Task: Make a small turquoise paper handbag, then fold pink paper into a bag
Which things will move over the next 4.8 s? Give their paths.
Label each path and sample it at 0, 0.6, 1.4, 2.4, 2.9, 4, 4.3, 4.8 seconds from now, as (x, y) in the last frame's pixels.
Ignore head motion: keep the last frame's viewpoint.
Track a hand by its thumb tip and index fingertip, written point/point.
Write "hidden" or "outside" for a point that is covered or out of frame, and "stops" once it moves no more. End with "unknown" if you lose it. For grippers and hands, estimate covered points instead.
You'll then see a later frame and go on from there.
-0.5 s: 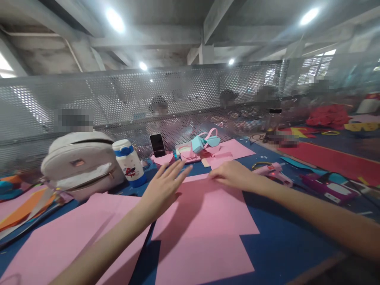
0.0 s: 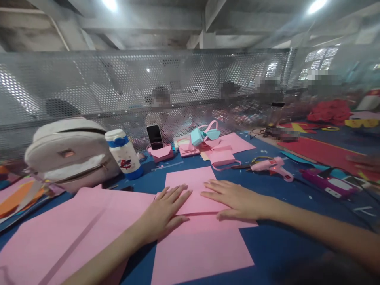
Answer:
pink paper sheet: (205, 207) (198, 212) (202, 218) stops
left hand: (185, 216)/(193, 193) (176, 214)/(190, 200) (178, 205)/(186, 201) (177, 221)/(195, 207) (180, 222)/(194, 210) stops
right hand: (217, 223)/(202, 196) (214, 220)/(200, 200) (214, 205)/(202, 194) (215, 216)/(201, 197) stops

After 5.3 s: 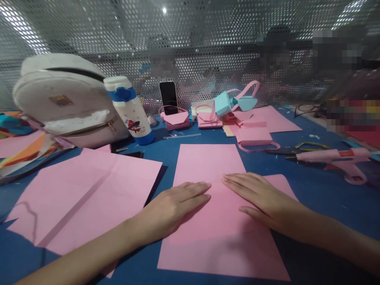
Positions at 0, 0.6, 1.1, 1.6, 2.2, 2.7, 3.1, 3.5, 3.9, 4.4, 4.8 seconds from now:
pink paper sheet: (223, 209) (223, 209) (223, 209) (223, 209) (223, 209) (224, 209) (226, 210) (232, 205) (237, 200) (241, 199) (239, 197)
left hand: (196, 206)/(215, 196) (198, 208)/(216, 199) (197, 208)/(214, 200) (197, 208)/(213, 200) (198, 209)/(212, 201) (198, 211)/(213, 204) (205, 224)/(228, 222) (207, 224)/(239, 230) (209, 223)/(245, 224) (227, 215)/(257, 216) (250, 230)/(264, 220)
right hand: (240, 209)/(223, 182) (240, 209)/(223, 182) (239, 209)/(223, 182) (239, 209)/(223, 182) (239, 209)/(223, 183) (239, 210)/(223, 182) (238, 211)/(222, 186) (246, 205)/(226, 208) (293, 201)/(263, 206) (347, 212)/(299, 207) (342, 221)/(306, 214)

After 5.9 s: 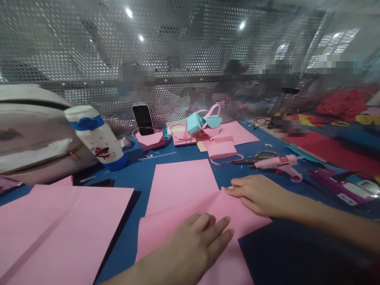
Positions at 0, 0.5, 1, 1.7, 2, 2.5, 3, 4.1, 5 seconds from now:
pink paper sheet: (205, 219) (205, 218) (205, 217) (206, 220) (205, 220) (205, 220) (203, 226) (202, 229) (200, 226)
right hand: (242, 195)/(224, 193) (259, 197)/(236, 185) (267, 203)/(239, 188) (237, 198)/(215, 194) (228, 201)/(205, 195) (217, 201)/(193, 199) (224, 222)/(202, 230) (167, 218)/(139, 227) (204, 240)/(182, 210)

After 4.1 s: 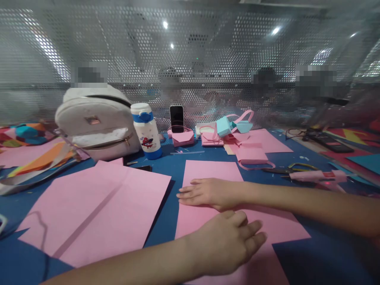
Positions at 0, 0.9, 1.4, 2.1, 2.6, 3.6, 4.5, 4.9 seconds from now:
pink paper sheet: (236, 222) (235, 218) (238, 215) stops
right hand: (201, 206)/(179, 207) (243, 230)/(218, 200) (276, 232)/(256, 193) (293, 188)/(278, 181) (293, 188)/(279, 181) (294, 189)/(280, 182) (286, 183)/(271, 175) (285, 182)/(269, 175)

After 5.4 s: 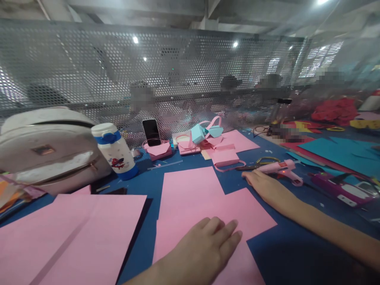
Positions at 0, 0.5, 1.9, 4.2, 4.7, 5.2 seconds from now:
pink paper sheet: (216, 220) (216, 221) (216, 222) (219, 232) (218, 236) (218, 230)
right hand: (253, 181)/(242, 178) (254, 181)/(247, 179) (268, 181)/(262, 178) (331, 268)/(328, 271) (245, 258)/(217, 205) (223, 223)/(221, 210)

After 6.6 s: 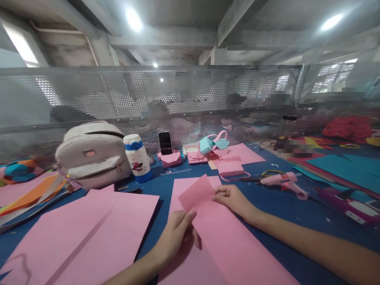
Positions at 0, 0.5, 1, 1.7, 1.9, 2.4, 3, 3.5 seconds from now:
pink paper sheet: (229, 234) (238, 250) (235, 248) (231, 245) (214, 231) (209, 226) (208, 220) (204, 217)
left hand: (198, 209)/(196, 239) (202, 195)/(204, 181) (205, 199)/(208, 204) (201, 196)/(197, 202) (184, 186)/(178, 191) (167, 195)/(164, 198) (176, 242)/(190, 216) (171, 233)/(188, 228)
right hand: (210, 197)/(212, 199) (211, 207)/(217, 209) (215, 212)/(216, 216) (213, 212)/(218, 219) (226, 213)/(229, 222) (258, 211)/(261, 222) (243, 229)/(227, 212) (236, 228)/(228, 216)

